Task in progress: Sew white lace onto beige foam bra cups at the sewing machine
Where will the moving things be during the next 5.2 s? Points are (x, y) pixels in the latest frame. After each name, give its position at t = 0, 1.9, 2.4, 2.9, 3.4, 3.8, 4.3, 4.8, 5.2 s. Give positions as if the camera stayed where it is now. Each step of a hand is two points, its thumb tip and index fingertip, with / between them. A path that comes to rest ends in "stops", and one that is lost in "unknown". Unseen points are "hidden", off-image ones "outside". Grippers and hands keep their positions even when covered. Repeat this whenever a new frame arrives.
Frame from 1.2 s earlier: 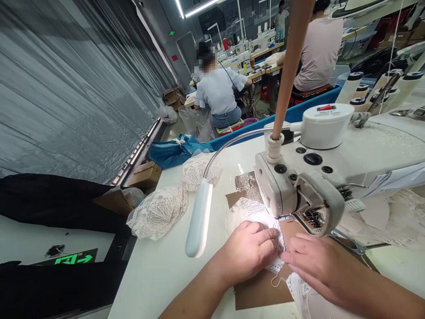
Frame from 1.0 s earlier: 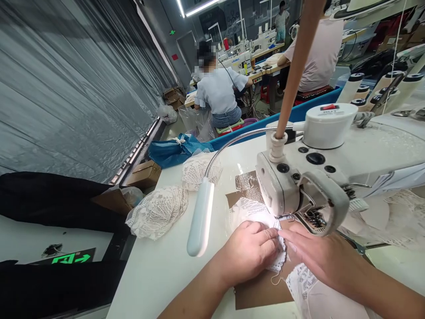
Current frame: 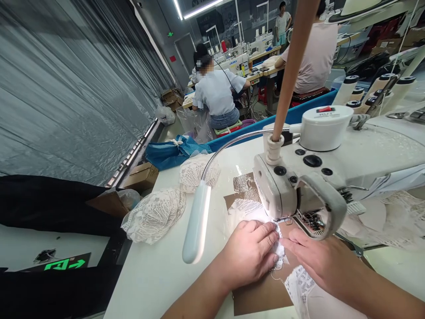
beige foam bra cup with white lace: (258, 223) (245, 214) (240, 248) (247, 261) (261, 304) (260, 304) (261, 300) (263, 306) (264, 309)
dark metal thread snips: (348, 245) hidden hidden (298, 240) (282, 267) (283, 267) (280, 250) (283, 271) (286, 269)
left hand: (279, 255)/(281, 236) (267, 235)/(271, 226) (271, 282)/(265, 263) (244, 252)/(241, 216) (265, 281)/(265, 250) (259, 281)/(256, 250) (264, 267)/(265, 263) (270, 273)/(271, 261) (271, 277)/(270, 266)
right hand: (305, 247)/(281, 244) (304, 237)/(280, 229) (330, 231)/(310, 227) (306, 240)/(289, 226) (267, 261)/(280, 272) (270, 261)/(278, 271) (281, 248)/(267, 236) (274, 267)/(265, 260) (276, 267)/(272, 265)

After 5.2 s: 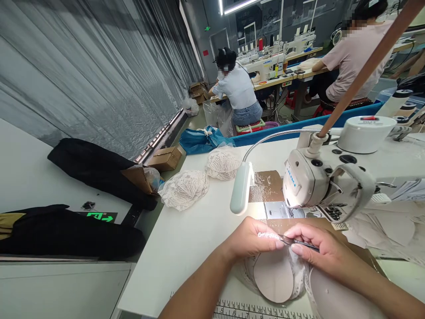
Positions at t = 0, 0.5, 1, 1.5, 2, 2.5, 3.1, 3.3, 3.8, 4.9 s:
beige foam bra cup with white lace: (275, 272) (276, 277) (285, 243) (290, 244) (290, 246) (285, 237) (280, 227) (280, 225) (274, 215) (283, 247)
dark metal thread snips: (301, 244) (298, 237) (309, 231) (306, 234) (305, 238) (305, 237) (303, 239) (303, 239) (302, 238) (305, 234)
left hand: (285, 249)/(284, 244) (291, 252)/(289, 249) (264, 215)/(267, 211) (286, 247)/(291, 229) (280, 248)/(291, 226) (282, 237)/(289, 217) (280, 232)/(291, 220) (292, 237)/(293, 224) (290, 229)/(295, 222) (294, 266)/(280, 248)
right hand: (290, 244)/(285, 245) (287, 237)/(284, 238) (308, 231)/(298, 229) (310, 235)/(298, 229) (310, 237)/(306, 242) (313, 238)/(297, 230) (308, 239)/(301, 238) (307, 237)/(296, 231) (308, 238)/(293, 228) (299, 232)/(286, 225)

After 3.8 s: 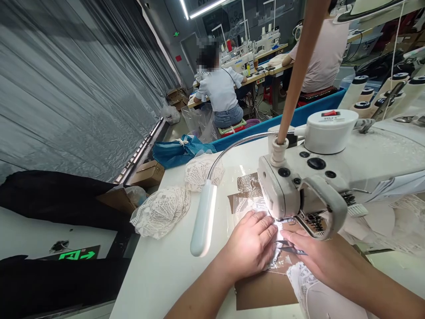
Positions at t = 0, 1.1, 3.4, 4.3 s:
beige foam bra cup with white lace: (260, 226) (272, 267) (185, 303) hidden
dark metal thread snips: (292, 248) (294, 244) hidden (326, 290)
left hand: (277, 243)/(282, 232) (285, 291)/(270, 267) (170, 289)/(177, 281) (221, 270)/(225, 245)
right hand: (298, 247)/(282, 237) (287, 244)/(274, 236) unknown

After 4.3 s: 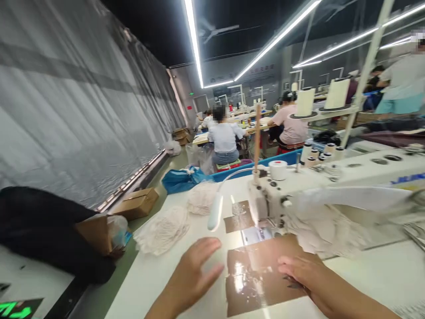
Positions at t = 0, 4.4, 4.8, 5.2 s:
beige foam bra cup with white lace: hidden outside outside (279, 308)
dark metal thread snips: (296, 284) (357, 291) stops
left hand: (220, 264)/(223, 245) outside outside/(277, 295) outside
right hand: (302, 286)/(277, 275) outside unknown

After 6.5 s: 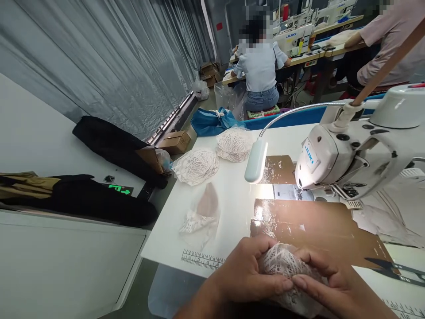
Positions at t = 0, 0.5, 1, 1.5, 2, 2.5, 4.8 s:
beige foam bra cup with white lace: (202, 215) (202, 215) (202, 215) (202, 215) (202, 215) (202, 215) (281, 269)
beige foam bra cup with white lace: (287, 276) (286, 279) (299, 281) (298, 258) (283, 209) (287, 219) (253, 210)
left hand: (294, 291)/(287, 260) (291, 279)/(283, 266) (301, 274)/(286, 265) (287, 231)/(273, 238) (323, 224)/(320, 234) (305, 212)/(305, 214) (287, 316)/(283, 271)
right hand: (292, 276)/(291, 282) (292, 259)/(304, 281) (297, 255)/(308, 272) (315, 240)/(313, 247) (321, 215)/(310, 220) (331, 224)/(303, 214) unknown

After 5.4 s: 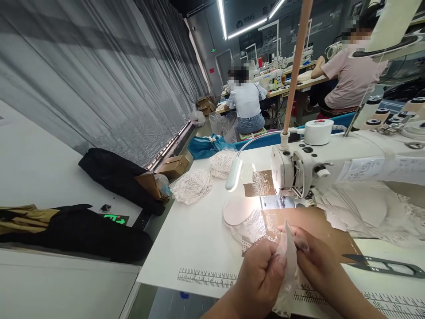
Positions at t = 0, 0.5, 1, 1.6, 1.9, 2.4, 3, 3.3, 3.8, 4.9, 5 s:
beige foam bra cup with white lace: (287, 266) (284, 278) (281, 291) (282, 282) (279, 266) (274, 256) (277, 257) (276, 280) (283, 277) (246, 221) hidden
beige foam bra cup with white lace: (243, 219) (234, 220) (208, 222) stops
left hand: (282, 258)/(283, 268) (252, 240)/(248, 221) (263, 281)/(270, 265) (268, 283)/(266, 241) (260, 269)/(266, 263) (268, 260)/(279, 237) (248, 266)/(248, 256) (282, 290)/(277, 275) (283, 266)/(280, 272) (240, 210)/(237, 223) (253, 205)/(252, 217)

